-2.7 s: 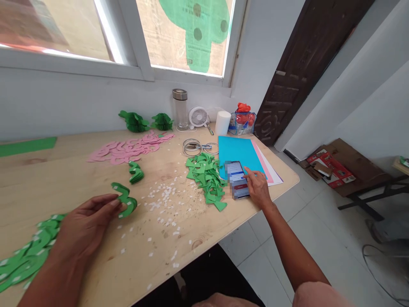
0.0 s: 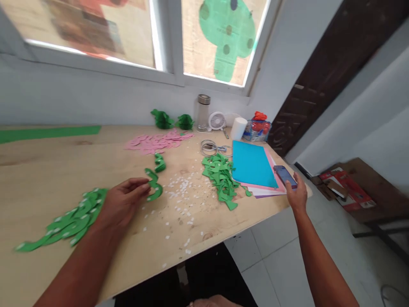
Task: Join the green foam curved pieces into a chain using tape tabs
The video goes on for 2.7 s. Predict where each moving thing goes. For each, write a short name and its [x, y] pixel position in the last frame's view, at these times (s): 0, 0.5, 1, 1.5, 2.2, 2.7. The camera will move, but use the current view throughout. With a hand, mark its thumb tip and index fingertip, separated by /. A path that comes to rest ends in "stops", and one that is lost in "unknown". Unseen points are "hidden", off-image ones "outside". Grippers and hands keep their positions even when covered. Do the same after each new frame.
left hand: [153, 188]/[148, 181] [150, 185]/[148, 182] [152, 184]/[151, 181] [152, 182]/[154, 184] [154, 183]/[154, 189] [150, 182]/[148, 188]
right hand: [286, 180]/[291, 172] [161, 186]/[159, 184] [153, 184]/[157, 186] [155, 185]/[160, 186] [154, 185]/[159, 187] [156, 183]/[157, 189]

